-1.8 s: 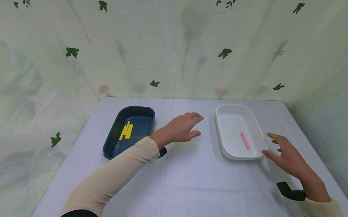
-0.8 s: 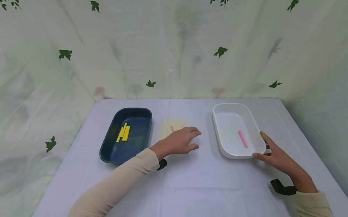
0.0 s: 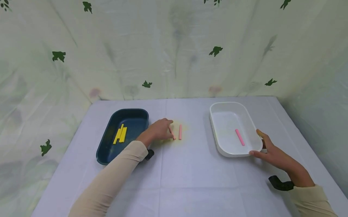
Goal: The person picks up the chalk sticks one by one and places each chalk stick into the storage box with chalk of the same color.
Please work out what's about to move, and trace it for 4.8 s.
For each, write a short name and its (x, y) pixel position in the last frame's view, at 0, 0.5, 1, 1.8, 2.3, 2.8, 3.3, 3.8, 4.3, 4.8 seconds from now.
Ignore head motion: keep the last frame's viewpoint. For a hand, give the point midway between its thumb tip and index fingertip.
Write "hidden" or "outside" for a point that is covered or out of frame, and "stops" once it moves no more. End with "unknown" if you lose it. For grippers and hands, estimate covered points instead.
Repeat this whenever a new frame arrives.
light pink chalk stick: (172, 133) (171, 132) (171, 132) (172, 124) (174, 112) (185, 108) (203, 114) (211, 123) (217, 128) (217, 128)
left hand: (168, 132) (166, 134) (167, 133) (168, 124) (170, 112) (181, 108) (198, 113) (207, 123) (213, 128) (212, 128)

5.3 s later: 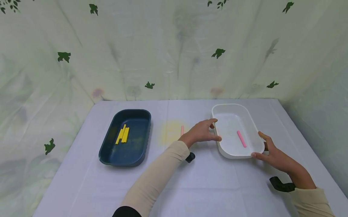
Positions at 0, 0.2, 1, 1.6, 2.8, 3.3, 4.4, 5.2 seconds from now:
light pink chalk stick: (182, 130) (182, 130) (182, 130) (182, 133) (177, 115) (178, 112) (199, 115) (213, 124)
left hand: (214, 129) (214, 129) (173, 130) (179, 134) (174, 116) (176, 112) (195, 114) (209, 124)

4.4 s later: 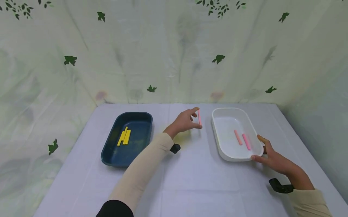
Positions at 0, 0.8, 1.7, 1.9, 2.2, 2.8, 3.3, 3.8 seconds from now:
light pink chalk stick: (200, 118) (213, 127) (218, 129) (218, 129) (218, 129) (218, 129) (236, 138) (236, 138)
left hand: (196, 117) (209, 126) (214, 130) (214, 130) (214, 130) (214, 130) (214, 130) (198, 134)

